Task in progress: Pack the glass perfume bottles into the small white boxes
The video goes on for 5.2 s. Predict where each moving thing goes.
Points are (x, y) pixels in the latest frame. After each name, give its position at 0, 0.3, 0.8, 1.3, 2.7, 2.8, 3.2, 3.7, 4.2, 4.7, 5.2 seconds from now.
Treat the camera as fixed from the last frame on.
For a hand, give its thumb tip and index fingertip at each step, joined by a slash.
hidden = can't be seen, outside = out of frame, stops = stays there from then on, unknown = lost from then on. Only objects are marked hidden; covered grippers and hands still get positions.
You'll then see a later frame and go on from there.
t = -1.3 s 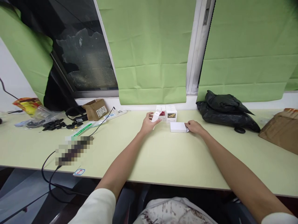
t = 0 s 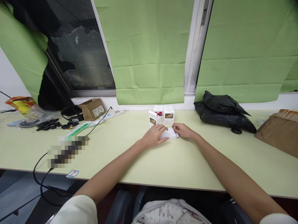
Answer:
white cardboard inner sleeve: (169, 133) (166, 136) (166, 134) (165, 134) (164, 126) (165, 126) (163, 128) (116, 138) (116, 138) (117, 138) (112, 137)
left hand: (168, 137)/(167, 131) (167, 144)/(166, 131) (167, 144)/(167, 129) (167, 143)/(166, 131) (161, 123)/(167, 126) (161, 124)/(167, 126) (160, 125)/(163, 128) (116, 134)/(114, 137) (110, 136)/(108, 136) (122, 137)/(115, 135) (112, 139)/(108, 138)
right hand: (173, 130)/(171, 130) (172, 133)/(170, 133) (173, 135)/(172, 133) (171, 136)/(172, 136) (174, 122)/(173, 125) (170, 125)/(170, 126) (175, 122)/(175, 127) (185, 121)/(186, 126) (185, 124)/(186, 128) stops

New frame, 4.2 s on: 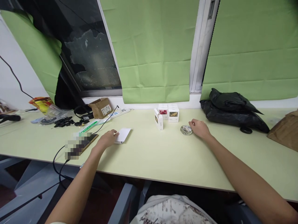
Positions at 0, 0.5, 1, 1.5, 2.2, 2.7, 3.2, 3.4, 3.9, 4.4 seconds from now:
white cardboard inner sleeve: (122, 135) (124, 134) (119, 133) (112, 137) stops
round glass perfume bottle with gold top: (186, 130) (186, 130) (186, 130) (186, 130) (184, 129) (180, 127) (178, 127) (178, 127) (179, 127) (185, 124)
left hand: (117, 133)/(115, 133) (128, 134)/(122, 132) (119, 135)/(115, 134) (154, 130)/(146, 118) (157, 124)/(147, 110) (155, 122)/(147, 111) (158, 125)/(150, 112) (161, 128)/(150, 113) (161, 128)/(153, 116) (158, 123)/(158, 118)
right hand: (190, 122)/(191, 126) (190, 122)/(191, 126) (192, 122)/(193, 126) (193, 123)/(194, 126) (181, 126)/(192, 126) (178, 128)/(185, 121) (177, 130)/(180, 122) (176, 130)/(180, 122) (178, 129)/(181, 124) (181, 122)/(188, 116)

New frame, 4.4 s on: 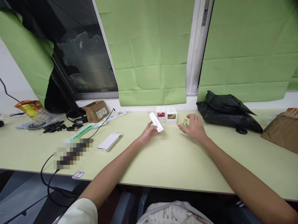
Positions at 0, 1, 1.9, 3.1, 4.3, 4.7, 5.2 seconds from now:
white perfume carton with yellow picture: (156, 122) (160, 124) (160, 124) (157, 124) (161, 131) (129, 127) (129, 127)
left hand: (157, 126)/(156, 121) (161, 128)/(163, 125) (162, 130)/(162, 125) (155, 123)/(156, 123) (157, 131)/(157, 126) (126, 127)/(125, 125) (123, 127)/(124, 125)
right hand: (180, 125)/(186, 118) (168, 132)/(169, 131) (168, 130)/(171, 129) (167, 137)/(162, 134) (168, 133)/(167, 131) (167, 136)/(166, 134) (167, 137)/(166, 135)

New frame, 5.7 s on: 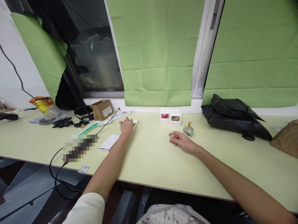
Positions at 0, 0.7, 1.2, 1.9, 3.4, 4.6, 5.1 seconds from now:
round glass perfume bottle with gold top: (188, 130) (188, 129) (190, 128) (200, 126) stops
white perfume carton with yellow picture: (176, 118) (176, 118) (176, 118) (176, 118) (176, 118) (175, 125) (176, 130)
left hand: (131, 124)/(132, 123) (148, 127)/(151, 128) (150, 129)/(152, 129) (150, 129)/(152, 130) (154, 131)/(154, 131) (175, 130)/(170, 123) (175, 137)/(176, 127)
right hand: (170, 138)/(169, 137) (187, 126)/(192, 118) (190, 126)/(191, 123) (200, 124)/(202, 123) (179, 130)/(180, 117) (179, 130)/(180, 122) (178, 132)/(176, 128)

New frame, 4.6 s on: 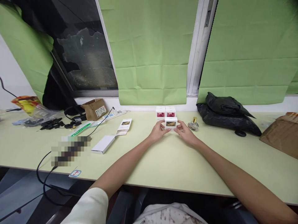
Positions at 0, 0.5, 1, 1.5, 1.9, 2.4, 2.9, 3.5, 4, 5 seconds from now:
white perfume carton with yellow picture: (171, 124) (171, 129) (170, 129) (172, 130) (172, 129) (169, 129) (170, 131) (169, 130) stops
left hand: (171, 129)/(166, 122) (170, 136)/(172, 125) (175, 139)/(170, 126) (176, 138)/(171, 125) (175, 136)/(170, 125) (174, 134)/(169, 124) (173, 139)/(170, 125) (171, 139)/(170, 124) (171, 139)/(170, 124) (168, 141)/(167, 127)
right hand: (174, 128)/(176, 121) (174, 131)/(172, 127) (176, 126)/(174, 126) (177, 126)/(174, 126) (180, 125)/(177, 122) (181, 127)/(177, 129) (175, 129)/(177, 132) (175, 130)/(177, 133) (177, 131)/(178, 131) (174, 131)/(178, 133)

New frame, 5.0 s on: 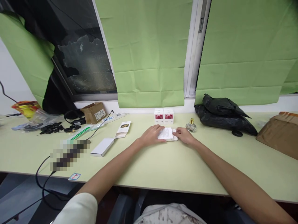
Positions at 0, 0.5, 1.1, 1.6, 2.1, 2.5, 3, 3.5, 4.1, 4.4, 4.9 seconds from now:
white perfume carton with yellow picture: (166, 134) (149, 137) (158, 123) (162, 126) (165, 127) (160, 124) (159, 123) (159, 124) (159, 124) (162, 125) (130, 122)
white cardboard inner sleeve: (175, 133) (169, 135) stops
left hand: (166, 143)/(165, 129) (150, 143)/(148, 132) (153, 116)/(162, 118) (166, 129)/(165, 125) (170, 132)/(167, 126) (163, 126)/(162, 121) (161, 125)/(161, 121) (160, 124)/(159, 121) (159, 125)/(159, 121) (161, 125)/(161, 123) (131, 119)/(126, 122)
right hand: (172, 133)/(176, 135) (176, 134)/(179, 135) (175, 127)/(176, 131) (174, 124)/(172, 127) (174, 125)/(172, 125) (176, 128)/(172, 123) (173, 127)/(170, 128) (173, 126)/(169, 127) (172, 126)/(170, 125) (173, 125)/(172, 129) (171, 129)/(168, 131)

